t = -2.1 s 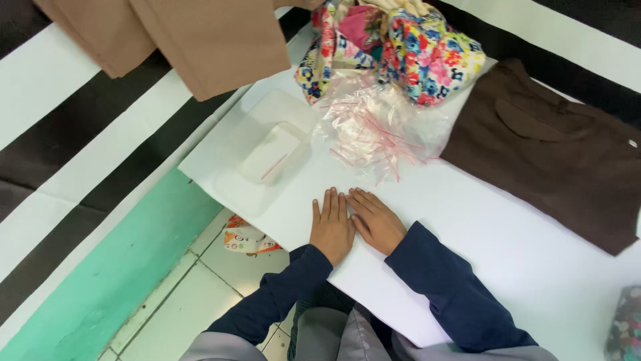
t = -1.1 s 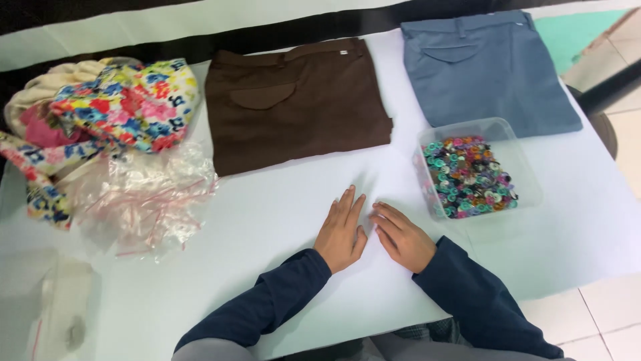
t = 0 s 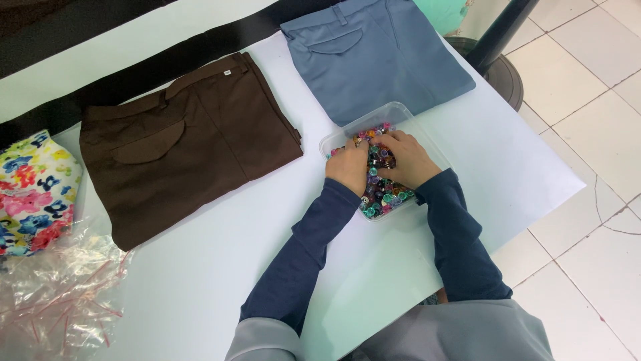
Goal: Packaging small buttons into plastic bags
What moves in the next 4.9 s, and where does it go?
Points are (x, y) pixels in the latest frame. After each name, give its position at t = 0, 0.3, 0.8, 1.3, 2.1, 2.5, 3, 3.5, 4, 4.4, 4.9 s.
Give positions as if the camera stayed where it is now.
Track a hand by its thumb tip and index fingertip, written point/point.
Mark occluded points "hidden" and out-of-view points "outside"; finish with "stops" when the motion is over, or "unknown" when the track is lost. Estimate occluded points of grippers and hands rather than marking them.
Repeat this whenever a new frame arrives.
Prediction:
small translucent purple button: hidden hidden hidden hidden hidden hidden hidden hidden hidden (379, 148) (313, 212)
left hand: (357, 169)/(361, 150) (354, 158)/(355, 139) (363, 156)/(359, 129) (370, 160)/(367, 151) (364, 157)/(363, 161) (360, 155)/(360, 148) (361, 161)/(360, 154) (368, 161)/(366, 136) (374, 152)/(368, 140) (378, 153)/(377, 145) (314, 215)/(313, 206)
right hand: (377, 174)/(373, 140) (382, 156)/(376, 140) (382, 142)/(378, 130) (383, 149)/(376, 137) (382, 155)/(378, 144) (391, 141)/(381, 136) (380, 159)/(375, 150) (380, 152)/(377, 138) (376, 166)/(375, 144) (380, 155)/(380, 145) (309, 224)/(304, 214)

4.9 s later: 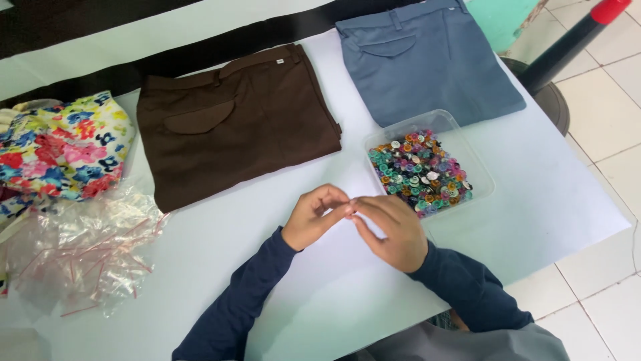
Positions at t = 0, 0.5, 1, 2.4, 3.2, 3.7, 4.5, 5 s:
small translucent purple button: (352, 207) (291, 213) (283, 208) hidden (291, 203) stops
left hand: (353, 209)/(352, 201) (291, 216)/(291, 214) (282, 211)/(282, 206) (293, 219)/(282, 200) (394, 166)/(393, 158) (392, 145)/(390, 143) (391, 178)/(392, 175) (392, 160)/(394, 160)
right hand: (350, 216)/(347, 206) (292, 219)/(288, 210) (286, 210)/(281, 205) (303, 219)/(295, 209) (404, 169)/(400, 149) (409, 153)/(406, 143) (417, 167)/(411, 156) (411, 158)/(410, 150)

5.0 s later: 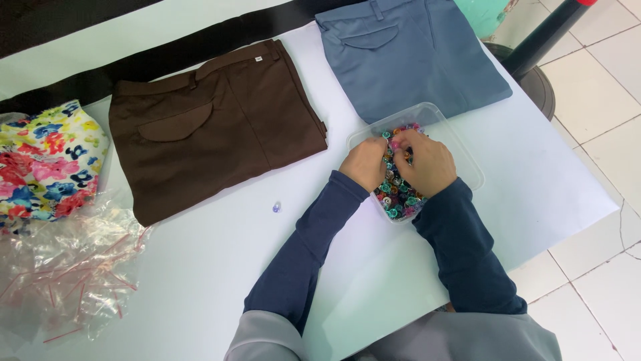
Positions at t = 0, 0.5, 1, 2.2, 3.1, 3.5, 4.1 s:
small translucent purple button: hidden (385, 140) (389, 145) (280, 200) stops
left hand: (379, 155)/(381, 156) (379, 144)/(381, 134) (385, 146)/(382, 137) (270, 207)/(265, 199) stops
right hand: (398, 152)/(396, 145) (393, 153)/(385, 141) (391, 148)/(387, 140) (276, 207)/(273, 199) stops

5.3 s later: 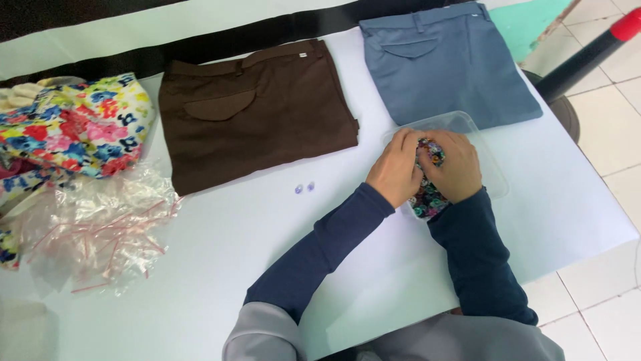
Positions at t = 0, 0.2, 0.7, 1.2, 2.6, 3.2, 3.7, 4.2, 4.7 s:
small translucent purple button: hidden hidden hidden hidden (425, 148) (294, 208) (287, 194) stops
left hand: (413, 164)/(423, 132) (411, 167)/(423, 134) (405, 161)/(409, 152) (415, 144)/(411, 143) (429, 153)/(428, 147) (294, 210)/(295, 205) (286, 202)/(282, 192) stops
right hand: (421, 149)/(423, 135) (418, 164)/(420, 141) (420, 165)/(418, 151) (444, 143)/(436, 140) (433, 142)/(435, 137) (330, 232)/(323, 223) (314, 208)/(314, 189) (310, 196)/(310, 188) (309, 197)/(310, 186)

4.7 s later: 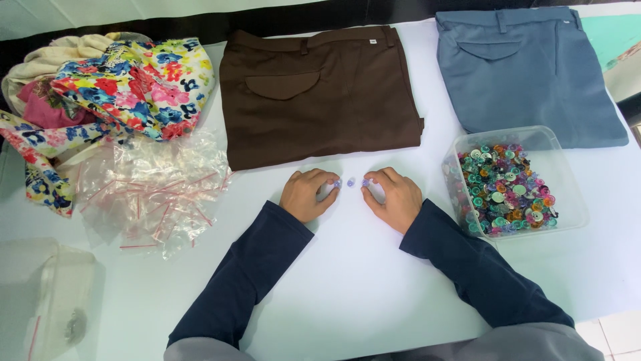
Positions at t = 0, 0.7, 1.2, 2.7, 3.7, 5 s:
small translucent purple button: (351, 182) (349, 184) (365, 178) stops
left hand: (336, 189)/(337, 179) (335, 188)/(333, 182) (335, 190)/(333, 181) (471, 191)/(473, 176) (492, 153)/(477, 155) (473, 173)/(471, 168)
right hand: (363, 190)/(366, 179) (350, 188)/(350, 181) (367, 187)/(359, 174) (485, 164)/(486, 157) (504, 150)/(505, 164) (487, 171)/(487, 168)

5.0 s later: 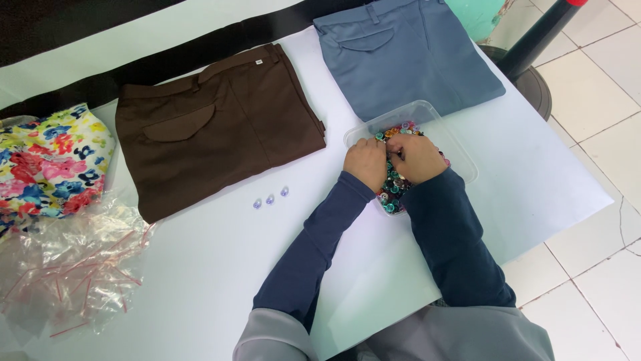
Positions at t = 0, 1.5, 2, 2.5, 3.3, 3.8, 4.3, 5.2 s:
small translucent purple button: (284, 192) hidden (294, 185) (295, 184) (293, 186) (294, 184) stops
small translucent purple button: (257, 204) hidden (268, 196) (265, 197) (268, 196) stops
left hand: (380, 158)/(377, 154) (276, 210)/(272, 196) (266, 201)/(265, 194) (262, 202)/(257, 195) (265, 202)/(260, 196) (268, 202)/(259, 193) (267, 203)/(259, 193) (258, 204)/(252, 197)
right hand: (389, 154)/(388, 150) (291, 196)/(287, 191) (292, 186)/(287, 183) (291, 190)/(288, 184) (291, 193)/(287, 186) (291, 188)/(290, 182) stops

